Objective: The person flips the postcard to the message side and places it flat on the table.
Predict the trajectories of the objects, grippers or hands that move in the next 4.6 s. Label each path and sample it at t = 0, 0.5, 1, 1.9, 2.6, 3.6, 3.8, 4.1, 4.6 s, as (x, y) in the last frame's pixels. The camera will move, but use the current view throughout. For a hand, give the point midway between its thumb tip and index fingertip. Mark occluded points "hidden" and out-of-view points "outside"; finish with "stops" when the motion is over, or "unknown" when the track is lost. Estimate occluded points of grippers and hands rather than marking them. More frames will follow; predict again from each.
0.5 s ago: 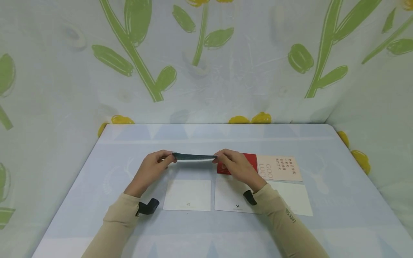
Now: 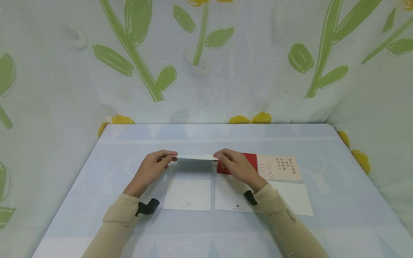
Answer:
left hand: (173, 156) (173, 156) (175, 159) (176, 169) (175, 169) (180, 164) (184, 163) (190, 162) (200, 160)
right hand: (214, 157) (213, 161) (212, 163) (209, 170) (210, 172) (218, 163) (224, 162) (234, 158) (247, 159)

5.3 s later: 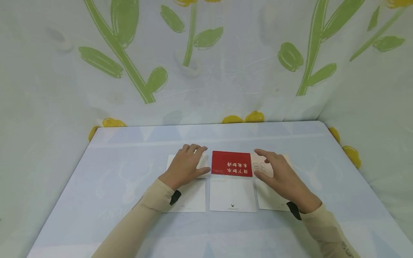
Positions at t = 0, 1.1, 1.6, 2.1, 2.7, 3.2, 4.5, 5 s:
left hand: (206, 160) (217, 160) unknown
right hand: (254, 163) (250, 162) (243, 162) (242, 161) (244, 157) (250, 157) (254, 162) (254, 160)

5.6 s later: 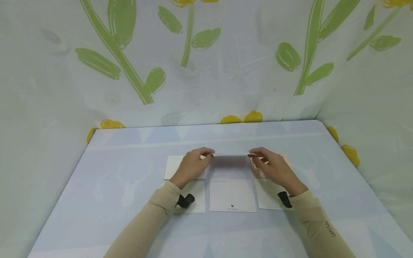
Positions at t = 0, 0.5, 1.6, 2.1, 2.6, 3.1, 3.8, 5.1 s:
red postcard with white back: (232, 155) (232, 155) (231, 161) (231, 163) (231, 164) (219, 160) stops
left hand: (212, 154) (211, 154) (212, 163) (212, 165) (211, 166) (211, 165) (213, 159) (243, 155)
right hand: (250, 156) (252, 156) (248, 165) (248, 167) (248, 167) (249, 166) (255, 159) (302, 167)

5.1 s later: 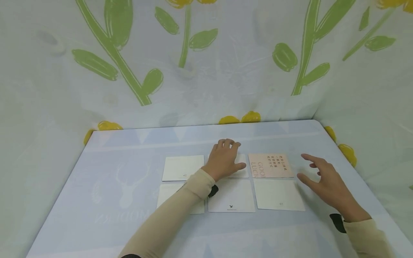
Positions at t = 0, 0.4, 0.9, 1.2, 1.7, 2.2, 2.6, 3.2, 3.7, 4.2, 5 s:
pink postcard with white back: (271, 166) (271, 166) (271, 166) (270, 165) (271, 165) (272, 163) (272, 161) (273, 162) (274, 163) (276, 163) (278, 160)
left hand: (241, 155) (248, 156) (252, 163) (252, 164) (253, 163) (254, 162) (254, 162) (253, 154) (251, 159) (253, 162) (255, 157)
right hand: (300, 166) (295, 165) (286, 163) (284, 165) (282, 165) (284, 164) (290, 161) (290, 164) (291, 165) (292, 166) (293, 163)

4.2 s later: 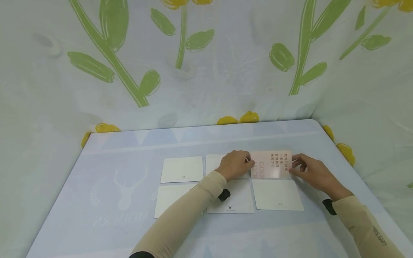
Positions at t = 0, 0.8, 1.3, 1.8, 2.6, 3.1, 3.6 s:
pink postcard with white back: (271, 164) (272, 161) (274, 156) (274, 155) (270, 161) (270, 165) (270, 166)
left hand: (251, 163) (253, 158) (254, 154) (256, 154) (253, 162) (253, 168) (253, 169)

